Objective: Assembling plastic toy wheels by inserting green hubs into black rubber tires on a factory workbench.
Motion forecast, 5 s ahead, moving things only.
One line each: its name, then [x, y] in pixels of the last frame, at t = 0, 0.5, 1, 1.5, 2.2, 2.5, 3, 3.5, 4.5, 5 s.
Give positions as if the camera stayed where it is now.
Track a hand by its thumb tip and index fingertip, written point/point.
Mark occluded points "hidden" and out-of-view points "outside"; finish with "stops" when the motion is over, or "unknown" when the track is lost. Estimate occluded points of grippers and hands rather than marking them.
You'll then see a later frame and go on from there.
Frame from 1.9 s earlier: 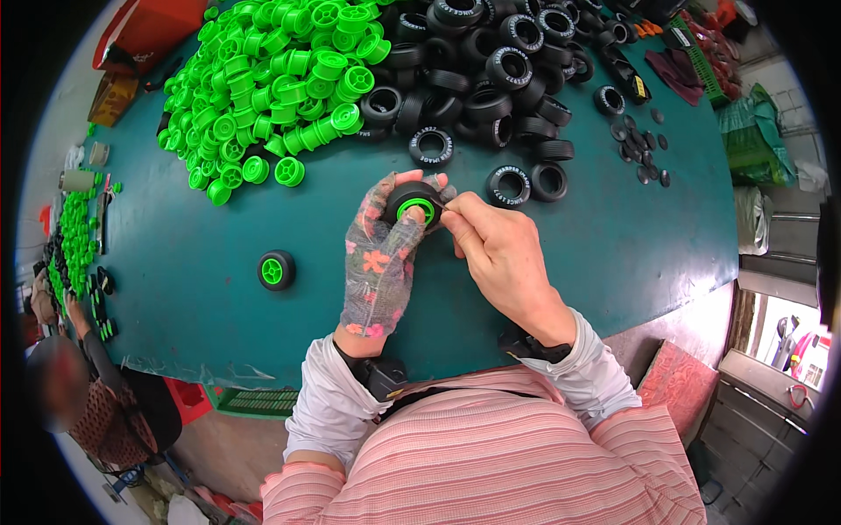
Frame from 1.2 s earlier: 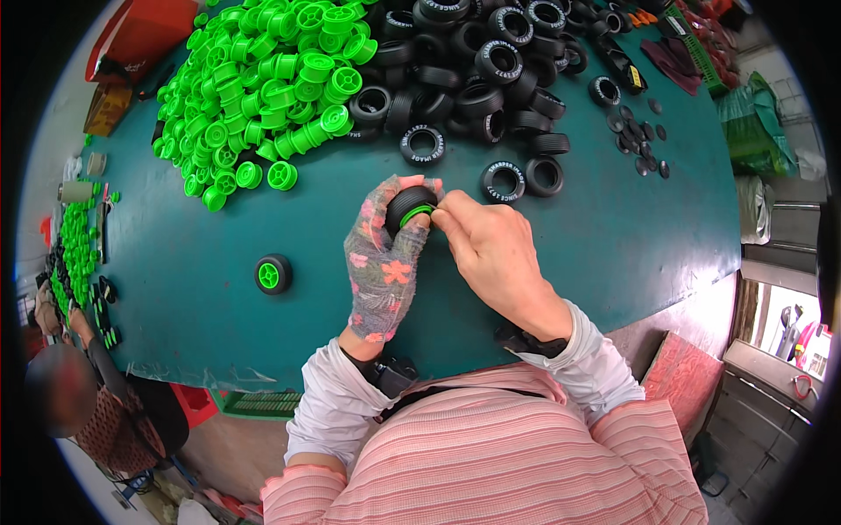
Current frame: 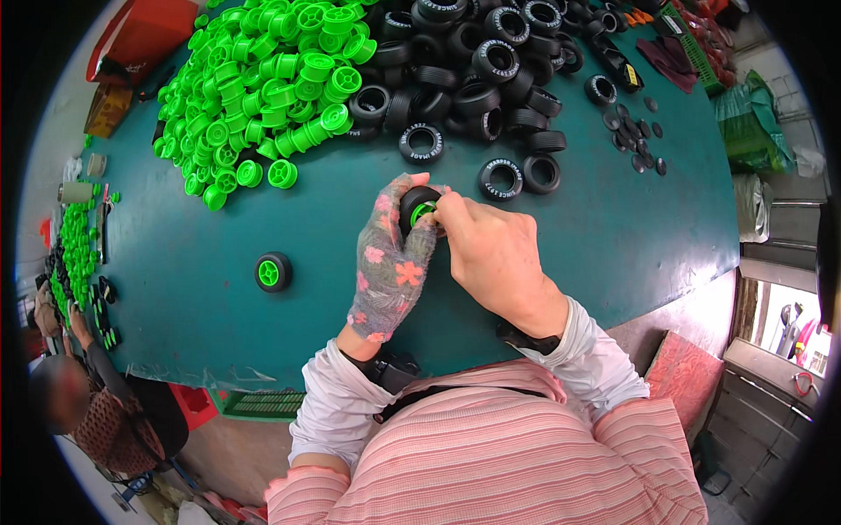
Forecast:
toy wheel with black tire and green hub: [422, 209] [420, 203] [422, 222] [424, 224] [425, 227] [431, 215] [424, 233] [438, 207] [477, 195] [431, 208]
yellow-handled metal pick: [434, 207] [436, 206] hidden hidden [547, 249] [449, 215] [542, 251] [492, 208] [496, 215] [498, 219]
left hand: [436, 216]/[424, 177] [435, 216]/[419, 172] [435, 237]/[435, 194] [432, 230]/[428, 192] [435, 232]/[430, 194] [440, 227]/[429, 181] [439, 241]/[436, 198] [417, 200]/[429, 190] [531, 189]/[511, 161] [415, 202]/[421, 196]
right hand: [451, 222]/[448, 213] [453, 217]/[449, 177] [455, 235]/[439, 199] [460, 234]/[440, 193] [464, 238]/[445, 194] [463, 234]/[457, 194] [453, 246]/[441, 209] [452, 212]/[457, 200] [565, 209]/[568, 158] [457, 202]/[450, 188]

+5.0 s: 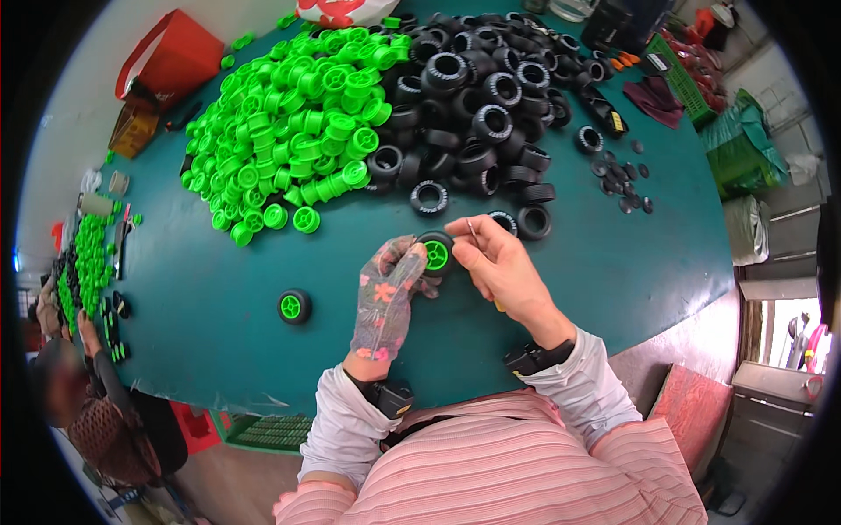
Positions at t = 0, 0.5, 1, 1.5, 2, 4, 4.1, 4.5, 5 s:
toy wheel with black tire and green hub: [435, 253] [446, 254] [426, 265] [255, 310] stops
yellow-handled metal pick: [484, 260] [490, 267] [478, 262] [459, 261] [437, 259] [441, 268] [437, 269] [441, 269] [446, 272]
black rubber tire with white lettering: [428, 198] [428, 198] [428, 198] [430, 242] [422, 256] [428, 260] [427, 260] stops
green plastic hub: [306, 220] [306, 220] [306, 220] [306, 220] [386, 255] [431, 264] [430, 264] stops
left hand: [421, 247]/[427, 243] [451, 277]/[410, 211] [411, 265]/[403, 237] [222, 303]/[202, 290] [371, 268]/[353, 230] [391, 265]/[391, 239] [391, 265]/[392, 241] [395, 263]/[402, 239] [405, 266]/[405, 240]
right hand: [452, 247]/[448, 237] [457, 248]/[450, 240] [449, 269]/[457, 240] [403, 272]/[399, 255] [402, 263]/[412, 243] [401, 275]/[404, 240] [401, 276]/[403, 241] [402, 277]/[405, 241] [411, 278]/[412, 241]

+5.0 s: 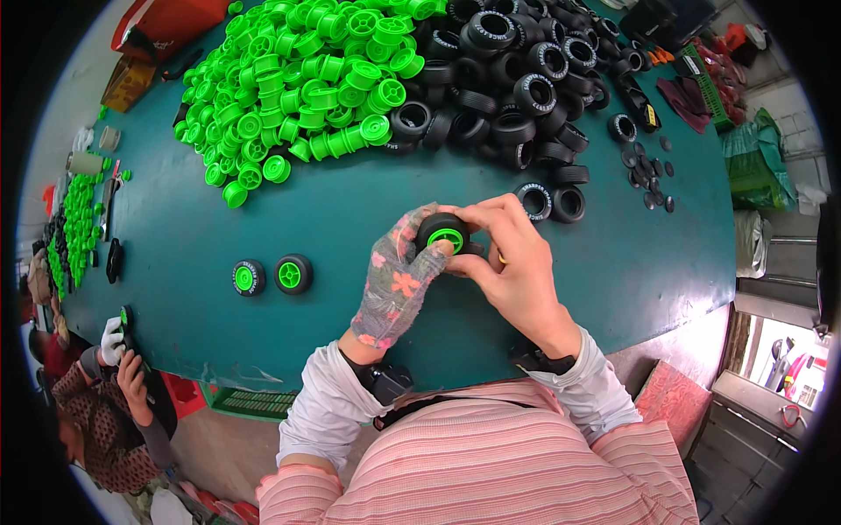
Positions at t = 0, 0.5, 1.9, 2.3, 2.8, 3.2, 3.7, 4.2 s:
yellow-handled metal pick: [501, 256] [514, 252] [509, 249] [512, 233] [508, 247] [512, 237] [513, 224] [512, 246]
black rubber tire with white lettering: [443, 236] [461, 240] [464, 242] [469, 239] [464, 236] [465, 231] [472, 230] [473, 233]
left hand: [451, 245]/[449, 212] [431, 213]/[456, 209] [453, 240]/[450, 219] [458, 240]/[452, 218] [462, 239]/[450, 210] [460, 229]/[456, 205] [469, 232]/[462, 210] [470, 239]/[461, 211]
right hand: [455, 259]/[462, 215] [468, 256]/[468, 211] [469, 239]/[478, 224] [473, 236]/[478, 227] [472, 238]/[484, 226] [474, 239]/[485, 224] [475, 236]/[482, 218] [480, 230]/[489, 218]

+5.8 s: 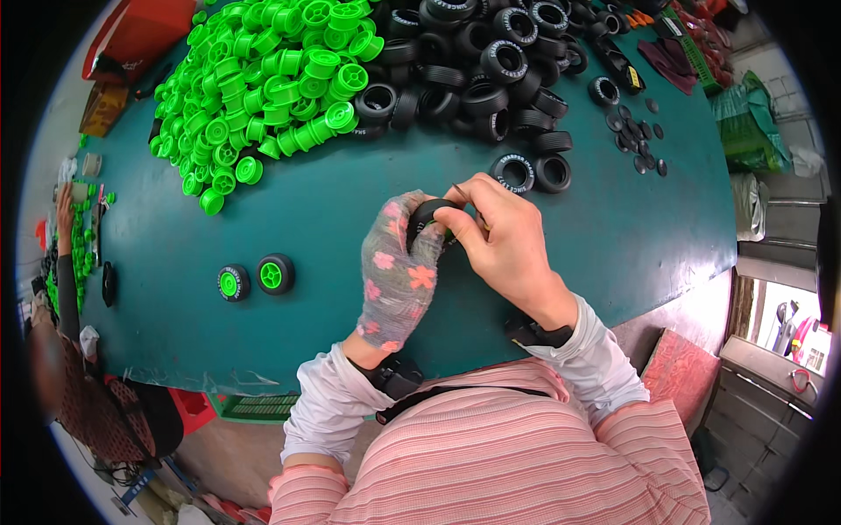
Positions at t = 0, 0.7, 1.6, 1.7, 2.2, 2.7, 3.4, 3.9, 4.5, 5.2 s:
yellow-handled metal pick: [480, 220] [490, 218] [505, 199] [511, 199] [514, 215] [475, 205] [458, 206] [451, 205] [442, 211] hidden
black rubber tire with white lettering: [435, 222] [425, 205] [449, 203] [453, 204] [462, 213] [440, 206] [431, 205] [430, 206] [428, 217] [430, 223]
green plastic hub: hidden [427, 209] [450, 207] [455, 206] [462, 213] [438, 208] [434, 210] [433, 211] [431, 221] [430, 231]
left hand: [440, 225]/[430, 200] [423, 202]/[414, 184] [436, 197]/[442, 188] [436, 201]/[443, 193] [438, 202]/[447, 196] [445, 216]/[432, 165] [448, 212]/[432, 170] [447, 210]/[434, 171] [443, 226]/[436, 186] [449, 234]/[446, 194]
right hand: [437, 219]/[452, 203] [444, 221]/[454, 207] [465, 206]/[464, 200] [468, 202]/[466, 192] [474, 200]/[471, 200] [478, 210]/[486, 206] [464, 215]/[472, 220] [454, 213]/[465, 220] [457, 233]/[461, 227] [468, 235]/[449, 197]

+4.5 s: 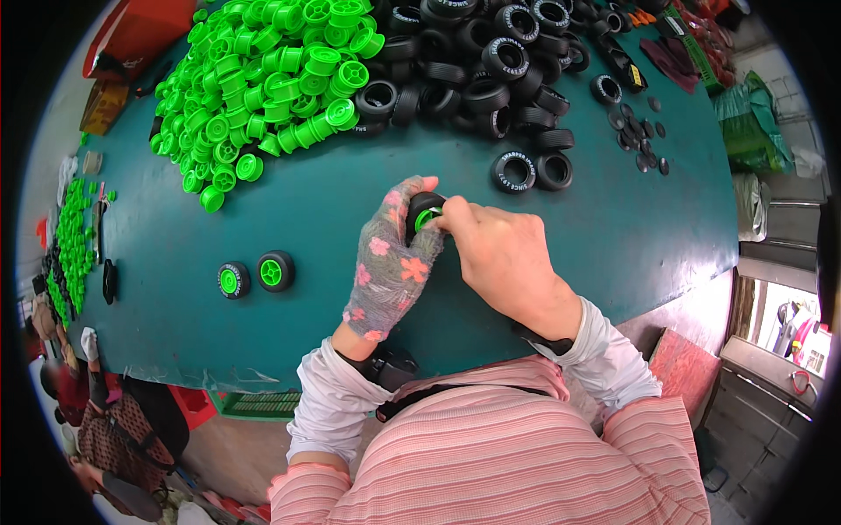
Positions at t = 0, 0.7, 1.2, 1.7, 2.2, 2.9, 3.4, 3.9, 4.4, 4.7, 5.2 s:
yellow-handled metal pick: [439, 209] hidden hidden [447, 204] [461, 212] [455, 213] [471, 217] [487, 221] [503, 225] stops
black rubber tire with white lettering: [426, 215] [425, 221] [429, 218] [431, 206] [434, 205] [437, 214] [438, 217] [428, 214] [441, 204] [443, 209] [442, 220]
green plastic hub: [428, 219] [425, 229] [430, 222] [435, 209] [438, 208] [441, 219] [441, 223] [433, 219] [441, 206] [443, 212] [442, 227]
left hand: [440, 225]/[433, 184] [447, 233]/[443, 191] [445, 230]/[439, 192] [442, 216]/[427, 176] [444, 215]/[435, 179] [456, 233]/[449, 189] [448, 229]/[444, 190] [445, 222]/[435, 179] [422, 191]/[434, 182] [429, 199]/[432, 186] [436, 205]/[437, 187]
right hand: [454, 231]/[458, 225] [465, 233]/[445, 195] [465, 234]/[454, 191] [461, 225]/[455, 181] [471, 218]/[472, 188] [468, 229]/[462, 200] [470, 235]/[460, 195] [463, 233]/[447, 194] [467, 195]/[462, 202] [462, 199]/[458, 208] [454, 225]/[466, 210]

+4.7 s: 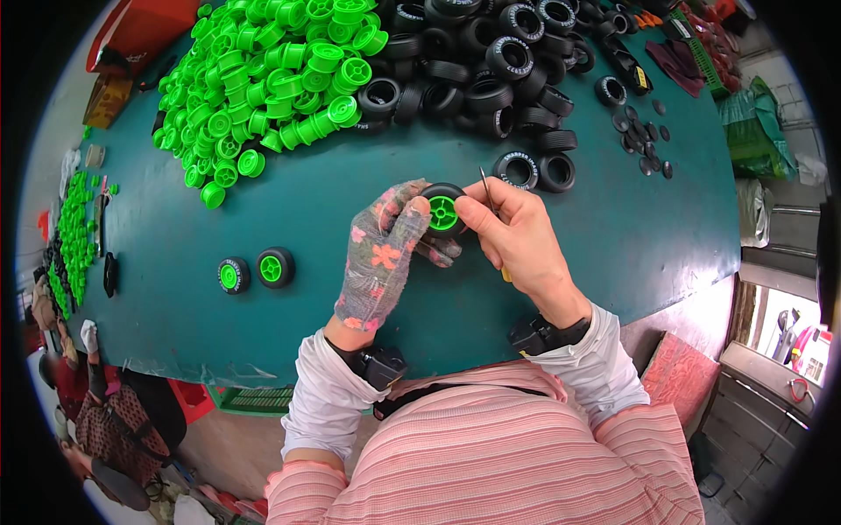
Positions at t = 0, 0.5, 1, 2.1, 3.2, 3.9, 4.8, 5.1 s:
yellow-handled metal pick: [495, 226] [498, 224] [495, 221] hidden [492, 219] hidden hidden [506, 150]
black rubber tire with white lettering: [442, 210] [440, 221] [439, 217] [422, 194] [300, 247] stops
green plastic hub: [442, 213] [440, 228] [441, 222] [422, 195] [297, 249] stops
black rubber tire with white lettering: [515, 172] [515, 172] [515, 172] [512, 173] [477, 201] [476, 165] [429, 171] [413, 162]
green plastic hub: [251, 164] [251, 164] [251, 164] [251, 164] [315, 184] [531, 222] [445, 184] [418, 173]
left hand: [426, 200]/[430, 187] [433, 206]/[435, 188] [423, 202]/[423, 189] [379, 187]/[430, 194] [276, 183]/[279, 176] [490, 191]/[480, 141] [454, 178]/[441, 148] [434, 161]/[428, 142]
right hand: [460, 201]/[456, 209] [451, 226]/[463, 212] [449, 222]/[457, 196] [499, 205]/[515, 183] [435, 230]/[445, 178] [538, 239]/[550, 200] [448, 196]/[458, 155] [456, 161]/[457, 134]

